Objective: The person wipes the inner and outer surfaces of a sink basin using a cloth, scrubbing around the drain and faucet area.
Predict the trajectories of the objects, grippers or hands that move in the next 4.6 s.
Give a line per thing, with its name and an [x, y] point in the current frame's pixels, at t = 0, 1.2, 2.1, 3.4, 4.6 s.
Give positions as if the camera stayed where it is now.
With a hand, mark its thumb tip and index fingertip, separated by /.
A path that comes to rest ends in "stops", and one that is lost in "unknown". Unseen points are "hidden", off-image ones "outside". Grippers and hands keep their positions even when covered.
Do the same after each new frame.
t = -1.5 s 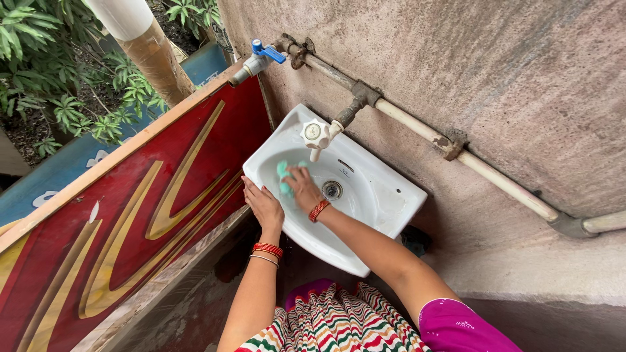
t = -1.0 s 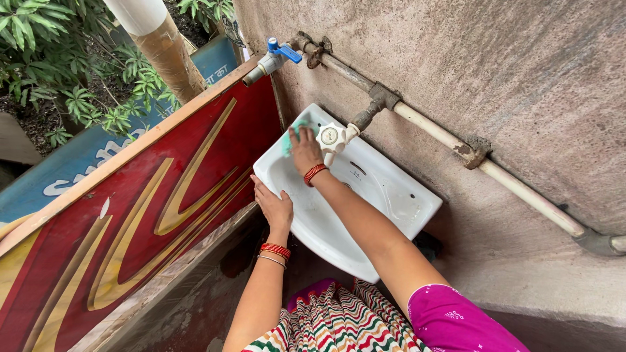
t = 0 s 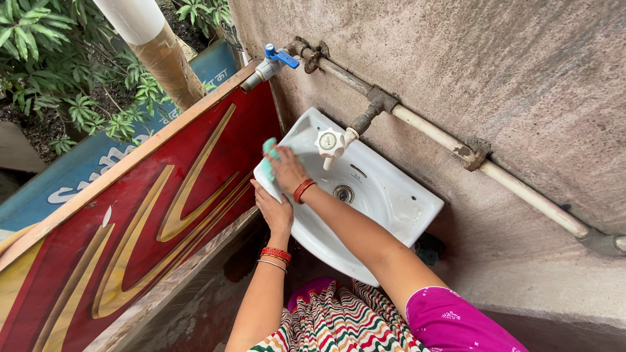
mint green scrubbing cloth: [270, 156] hidden [352, 152] [392, 203] [410, 224]
left hand: [284, 195]/[249, 180] [284, 195]/[249, 181] [281, 193]/[247, 178] [285, 208]/[271, 186] [287, 210]/[274, 190]
right hand: [274, 170]/[266, 154] [346, 155]/[350, 139] [356, 166]/[363, 144] [387, 212]/[396, 191] [410, 235]/[418, 213]

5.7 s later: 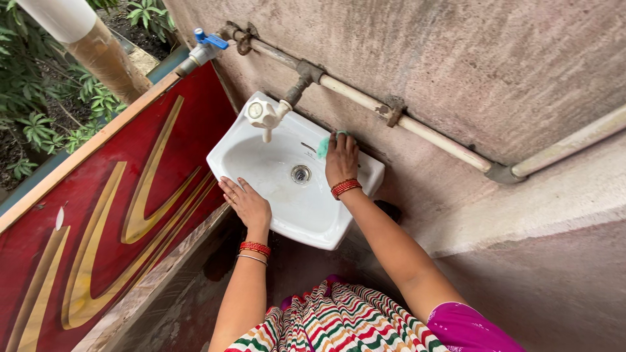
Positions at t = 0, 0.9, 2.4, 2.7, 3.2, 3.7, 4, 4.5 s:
mint green scrubbing cloth: [329, 145] [283, 106] [275, 193] [320, 184] [295, 202] [312, 193] [306, 210] [287, 193]
left hand: [250, 195]/[236, 179] [253, 196]/[233, 175] [250, 188]/[227, 172] stops
right hand: [333, 150]/[335, 133] [278, 127]/[274, 116] [276, 201]/[270, 188] [309, 186]/[309, 184] [302, 201]/[295, 198] [309, 191]/[306, 191] [310, 215]/[302, 210] [286, 200]/[284, 189]

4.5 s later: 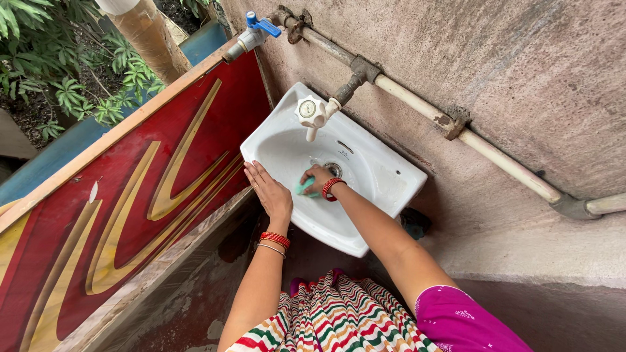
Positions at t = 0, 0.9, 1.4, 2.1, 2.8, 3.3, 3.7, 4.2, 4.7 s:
mint green scrubbing cloth: [306, 188] [307, 198] [296, 180] [317, 193] [315, 185] [335, 207] [317, 179] [337, 172] [295, 180]
right hand: [306, 195]/[304, 183] [313, 207]/[300, 198] [302, 191]/[293, 172] [324, 189]/[316, 179] [322, 179]/[317, 175] [336, 206]/[331, 193] [319, 194]/[308, 168] [327, 189]/[323, 165] [304, 190]/[292, 177]

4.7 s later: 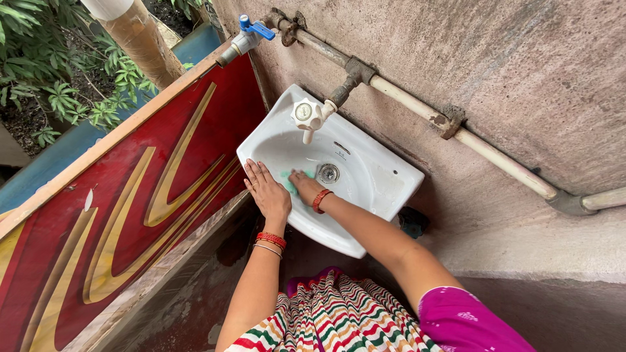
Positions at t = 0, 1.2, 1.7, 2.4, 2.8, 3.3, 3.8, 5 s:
mint green scrubbing cloth: [292, 181] [340, 208] [316, 211] [326, 213] [348, 204] [338, 174] [326, 162] [354, 161]
left hand: [275, 182]/[256, 161] [270, 184]/[256, 161] [272, 185]/[261, 164] [346, 208]/[344, 207] [349, 204]/[347, 195] [343, 174]/[335, 167] [328, 160]/[318, 159] [359, 159]/[346, 155]
right hand: [302, 191]/[290, 178] [339, 196]/[336, 193] [333, 212]/[317, 203] [371, 189]/[367, 189] [375, 188]/[369, 189] [389, 173]/[383, 165] [382, 171]/[377, 167] [400, 167]/[396, 160]

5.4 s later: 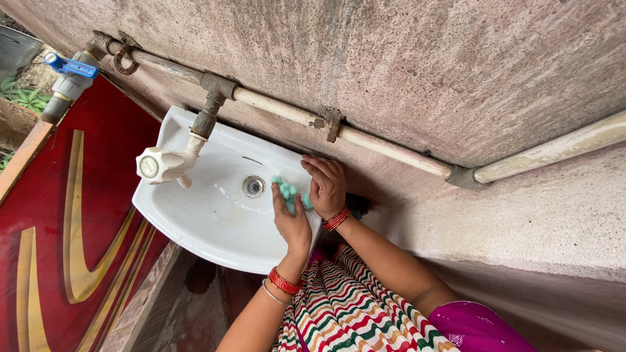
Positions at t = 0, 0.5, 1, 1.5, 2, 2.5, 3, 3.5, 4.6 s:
mint green scrubbing cloth: [291, 195] [295, 197] [286, 177] [284, 174] [279, 169] [288, 170] [290, 169] [282, 168] [251, 155]
left hand: [297, 197]/[274, 183] [302, 209]/[283, 186] [294, 187]/[271, 170] [287, 179]/[263, 162] [282, 175]/[255, 162] [306, 179]/[291, 154] [307, 185]/[298, 158] [280, 183]/[279, 148] [250, 166]/[237, 135]

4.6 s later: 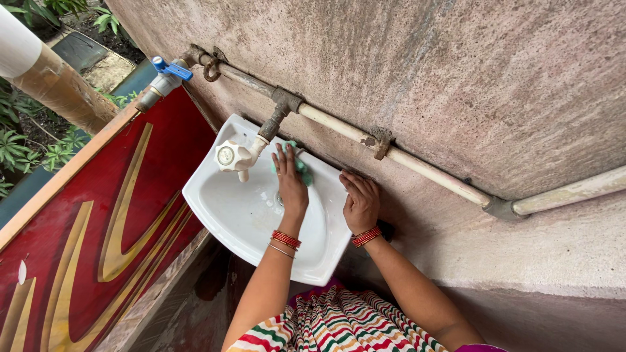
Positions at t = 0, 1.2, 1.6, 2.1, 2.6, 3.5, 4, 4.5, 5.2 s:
mint green scrubbing cloth: [296, 163] [286, 159] [300, 165] [299, 173] [318, 221] [284, 228] [265, 196] [251, 201] [285, 226]
left hand: [294, 173]/[289, 143] [289, 169]/[285, 136] [300, 179]/[302, 149] [301, 179]/[291, 154] [315, 233]/[306, 203] [239, 206]/[237, 179] [198, 196]/[196, 163] [201, 185]/[197, 162] [211, 182]/[195, 166]
right hand: [352, 189]/[341, 176] [351, 189]/[341, 175] [352, 188]/[342, 175] [351, 187]/[341, 175] [332, 195]/[325, 183] [295, 233]/[281, 220] [259, 179]/[264, 176] [254, 194]/[250, 185] [282, 212]/[272, 211]

